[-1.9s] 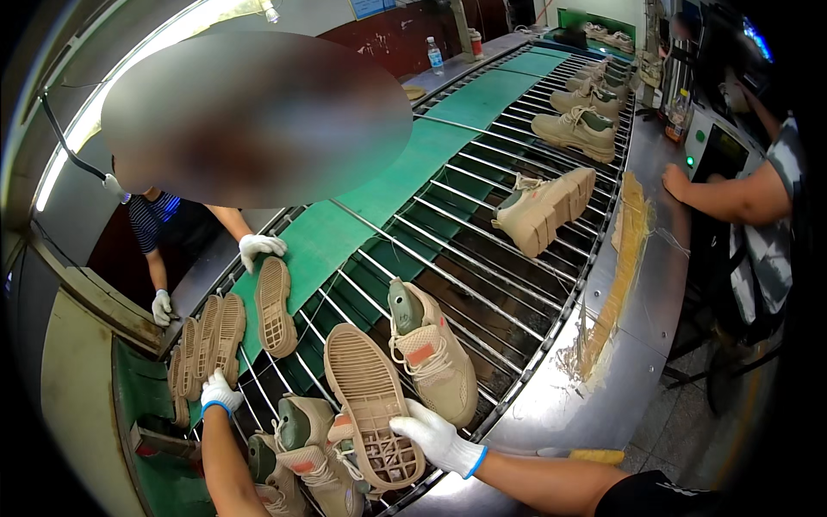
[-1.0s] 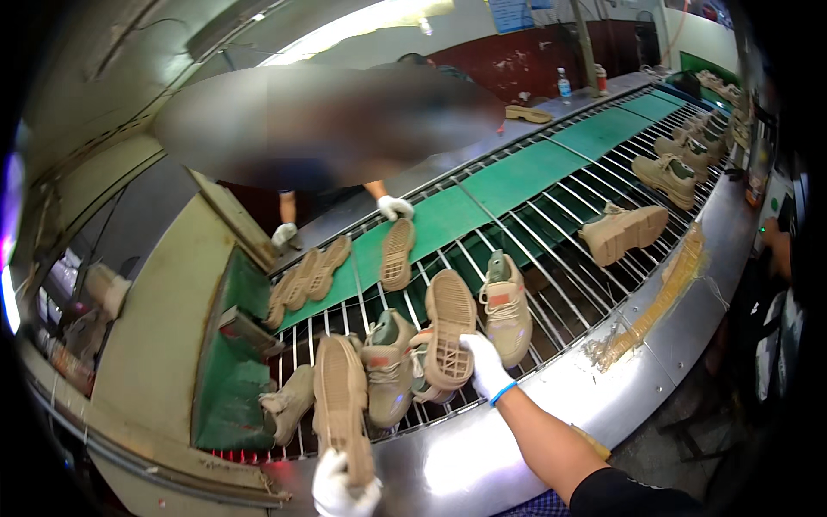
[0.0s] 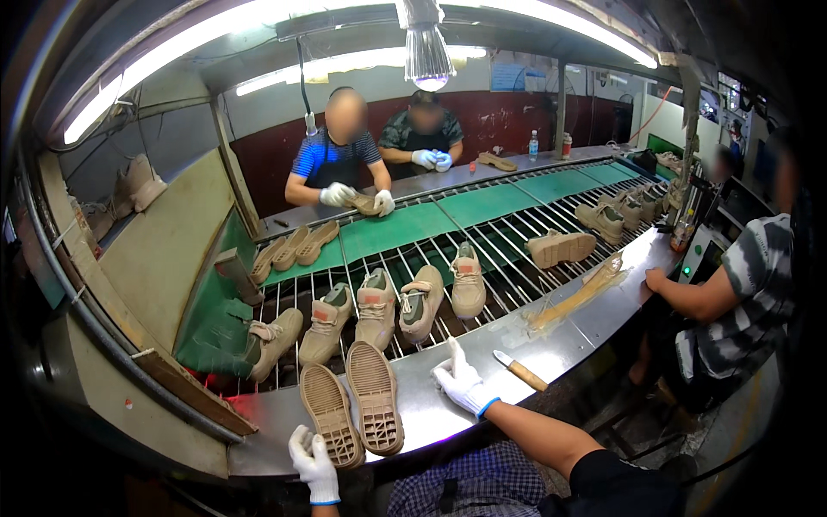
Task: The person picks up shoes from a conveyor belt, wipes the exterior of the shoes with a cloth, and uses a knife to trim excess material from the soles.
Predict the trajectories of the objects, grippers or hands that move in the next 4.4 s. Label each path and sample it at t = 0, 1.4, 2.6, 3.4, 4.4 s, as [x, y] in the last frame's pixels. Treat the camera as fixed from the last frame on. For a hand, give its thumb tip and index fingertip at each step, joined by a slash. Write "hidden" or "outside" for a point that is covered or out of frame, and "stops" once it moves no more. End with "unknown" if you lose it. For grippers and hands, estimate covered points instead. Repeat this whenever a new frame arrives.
tan rubber sole: [375, 397] [375, 397] [410, 423] [452, 449] [411, 451]
beige lace-up shoe: [421, 302] [421, 302] [497, 440] [484, 481] [429, 494]
left hand: [317, 439]/[303, 429] [301, 435]/[297, 430] [398, 366]/[406, 360] [473, 479]/[459, 431] [404, 460]/[384, 427]
right hand: [436, 374]/[454, 343] [392, 345]/[425, 311] [517, 423]/[484, 434] [500, 468]/[474, 481] [453, 498]/[452, 483]

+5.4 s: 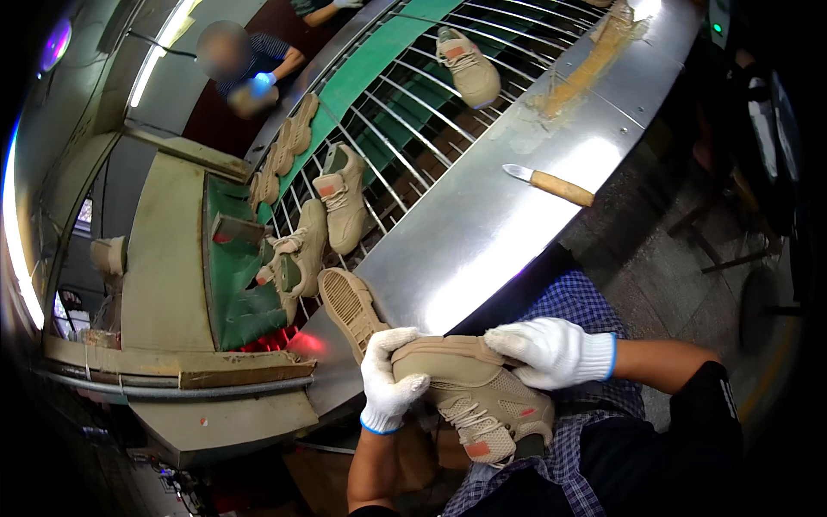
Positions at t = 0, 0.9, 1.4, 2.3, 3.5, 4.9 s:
tan rubber sole: [452, 349] [442, 362] [499, 281] [572, 257] [514, 267] [524, 309]
beige lace-up shoe: [481, 401] [470, 409] [517, 370] [539, 377] [482, 395] [489, 402]
left hand: [429, 376]/[406, 332] [410, 387]/[394, 344] [450, 297]/[449, 276] [546, 306]/[517, 275] [459, 304]/[484, 300] [482, 388]/[470, 332]
right hand: [514, 363]/[488, 331] [511, 386]/[473, 360] [476, 347]/[449, 288] [547, 304]/[543, 238] [490, 370]/[471, 294] [513, 349]/[490, 301]

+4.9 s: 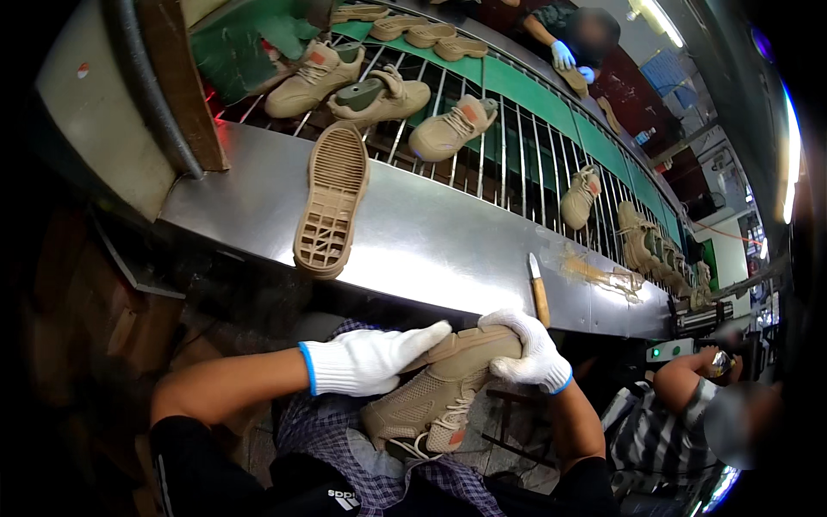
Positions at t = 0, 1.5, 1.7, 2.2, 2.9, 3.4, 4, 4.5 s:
tan rubber sole: [459, 344] [453, 336] [464, 336] [489, 363] [444, 397] [452, 381] [437, 373] [593, 285]
beige lace-up shoe: [433, 398] [421, 396] [417, 398] [456, 406] [457, 349] [453, 342] [429, 340] [562, 301]
left hand: [403, 377]/[441, 326] [440, 353]/[442, 324] [458, 341]/[443, 334] [355, 346]/[403, 340] [427, 419]/[444, 371] [448, 403]/[445, 360] [421, 357]/[435, 282] [534, 356]/[571, 276]
right hand: [487, 372]/[484, 323] [469, 363]/[483, 299] [462, 370]/[476, 304] [619, 398]/[606, 374] [430, 420]/[466, 373] [439, 409]/[469, 361] [422, 397]/[417, 344] [613, 308]/[592, 268]

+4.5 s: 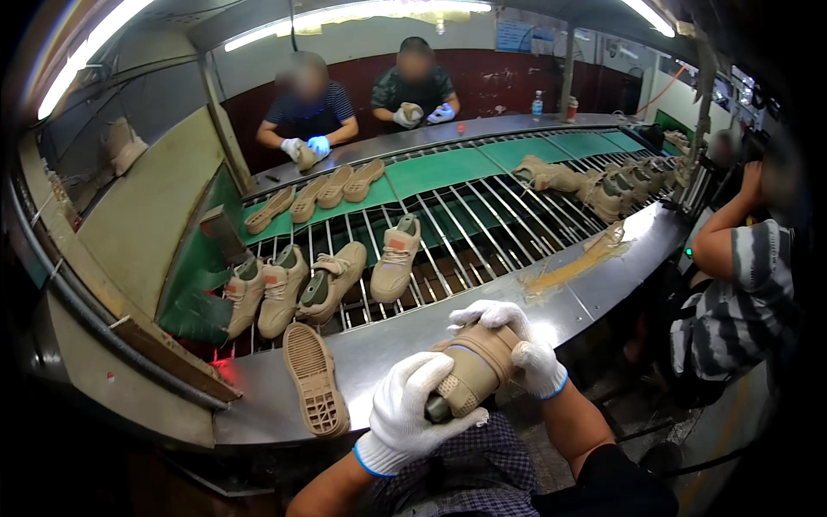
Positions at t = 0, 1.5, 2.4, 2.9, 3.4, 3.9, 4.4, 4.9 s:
tan rubber sole: [488, 344] [446, 339] [435, 330] [417, 337] [448, 317] [401, 345] [420, 336] [432, 335]
beige lace-up shoe: [465, 375] [452, 358] [438, 357] [427, 363] [427, 371] [425, 363] [413, 384] [435, 374]
wooden-handled knife: hidden [425, 393] [455, 356] [448, 326] [515, 320] [496, 334] [426, 367] [480, 349]
left hand: [485, 416]/[448, 361] [435, 401]/[410, 351] [420, 402]/[403, 355] [413, 400]/[405, 362] [458, 337]/[443, 296] [380, 401]/[358, 348] [400, 369]/[395, 346] [440, 375]/[413, 316]
right hand: [516, 348]/[484, 329] [441, 403]/[448, 392] [468, 369]/[472, 350] [453, 332]/[461, 318] [511, 330]/[523, 317] [489, 343]/[496, 333] [430, 376]/[446, 368] [483, 356]/[493, 350]

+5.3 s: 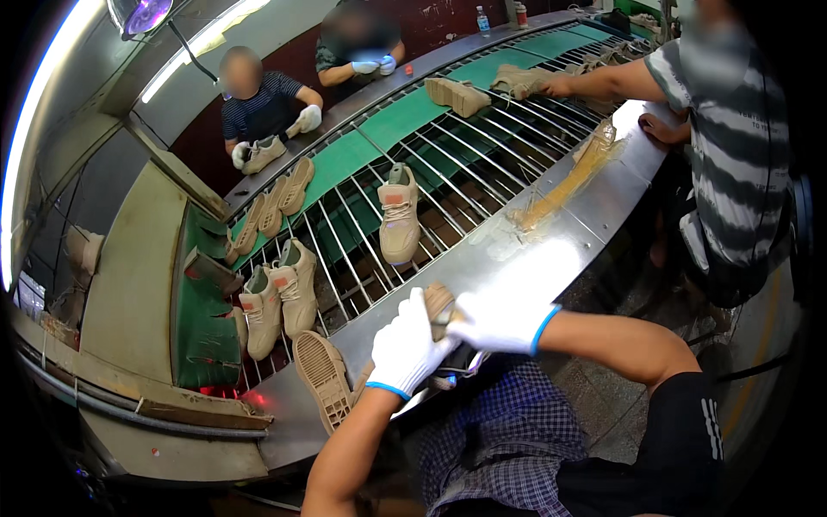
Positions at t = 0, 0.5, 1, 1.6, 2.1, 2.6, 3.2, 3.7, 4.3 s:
tan rubber sole: [435, 300] [439, 293] [432, 298] [424, 295] [430, 294] [384, 352] [484, 405] [487, 393] [492, 163]
beige lace-up shoe: [439, 352] [439, 347] [428, 350] [421, 360] [420, 362] [405, 373] [454, 411] [458, 403] [475, 174]
wooden-handled knife: [455, 314] [476, 304] [454, 323] [453, 312] [493, 303] [507, 298] [525, 291] stops
left hand: [454, 333]/[414, 290] [463, 327]/[426, 275] [441, 319]/[419, 273] [444, 322]/[430, 284] [455, 337]/[451, 313] [392, 420]/[378, 412] [444, 426]/[426, 391] [447, 416]/[421, 384] [317, 408]/[305, 402]
right hand: [458, 329]/[470, 320] [485, 321]/[485, 314] [442, 345]/[455, 330] [450, 322]/[464, 318] [497, 315]/[507, 304] [432, 305]/[431, 279] [485, 397]/[500, 422] [476, 420]/[466, 400] [513, 181]/[512, 173]

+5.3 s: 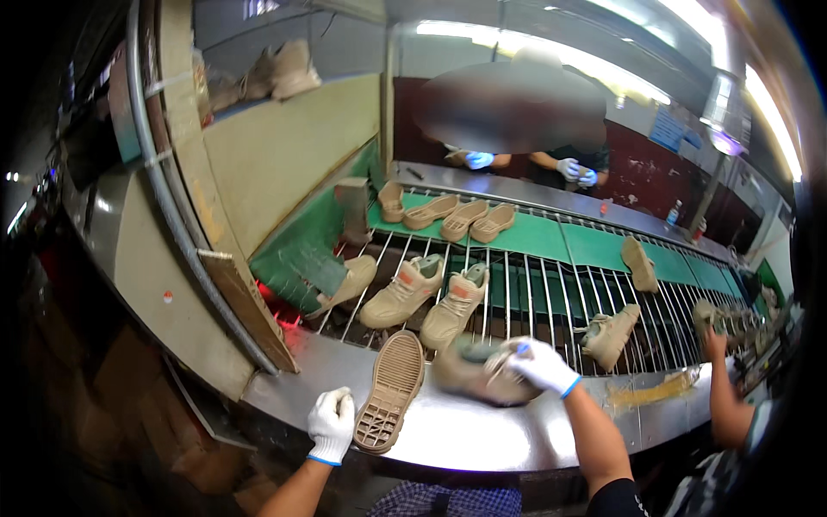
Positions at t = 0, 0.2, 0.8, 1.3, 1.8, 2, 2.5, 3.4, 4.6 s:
tan rubber sole: [389, 390] [389, 390] [411, 400] [439, 432] [509, 490] [517, 485] [519, 483] [440, 512] [511, 499]
beige lace-up shoe: [486, 371] [480, 433] [517, 499] [502, 499] outside outside outside outside outside
left hand: [348, 397]/[347, 392] [349, 393]/[346, 387] [399, 364]/[366, 336] [424, 361]/[436, 361] [494, 490]/[507, 463] outside/[515, 469] outside/[505, 474] [504, 486]/[508, 442] outside/[504, 484]
right hand: [507, 363]/[507, 351] [486, 405]/[487, 392] outside/[488, 514] [524, 489]/[497, 486] outside/[488, 512] outside/[478, 513] outside/[470, 514] [533, 489]/[525, 477] [533, 515]/[541, 476]

